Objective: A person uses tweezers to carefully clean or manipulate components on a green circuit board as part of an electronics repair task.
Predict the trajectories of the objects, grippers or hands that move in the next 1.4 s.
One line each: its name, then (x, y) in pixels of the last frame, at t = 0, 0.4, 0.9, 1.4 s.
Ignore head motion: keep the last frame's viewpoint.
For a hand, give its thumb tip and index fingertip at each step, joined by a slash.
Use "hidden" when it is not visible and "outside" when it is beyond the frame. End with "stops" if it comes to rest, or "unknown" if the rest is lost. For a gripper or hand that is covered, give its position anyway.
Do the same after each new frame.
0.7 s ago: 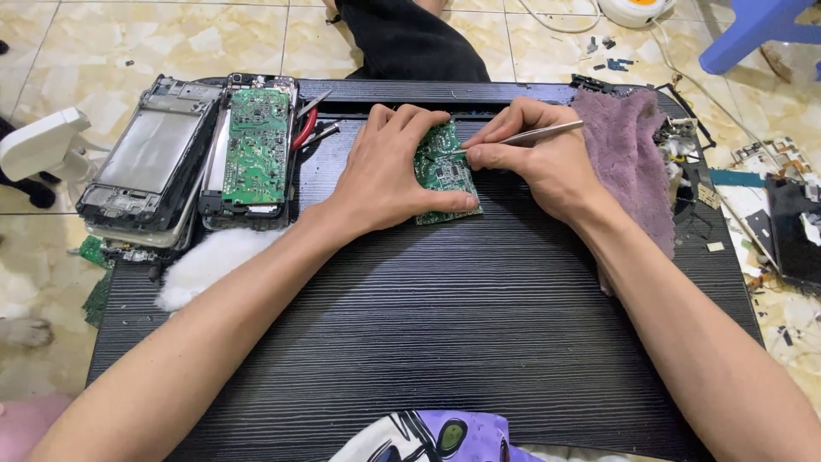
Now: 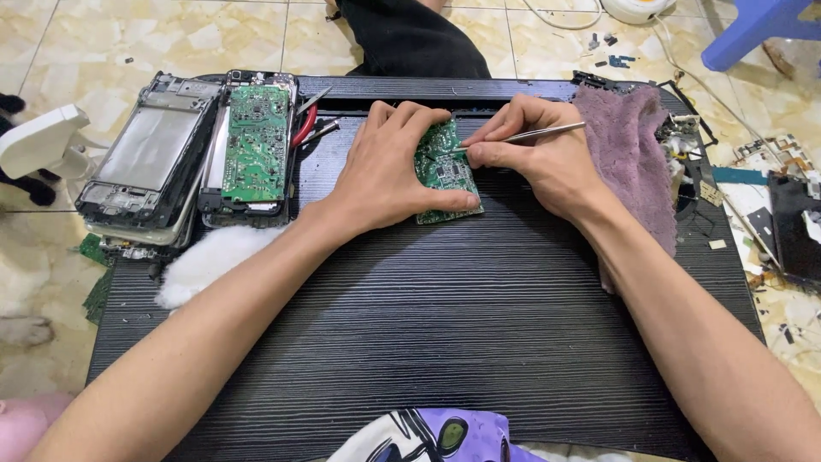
left hand: (477, 204)/(449, 118) (479, 206)/(448, 121) (476, 206)/(446, 120) (476, 207)/(430, 115)
right hand: (467, 154)/(489, 144) (465, 153)/(485, 144) (463, 149)/(483, 140) (474, 138)/(496, 135)

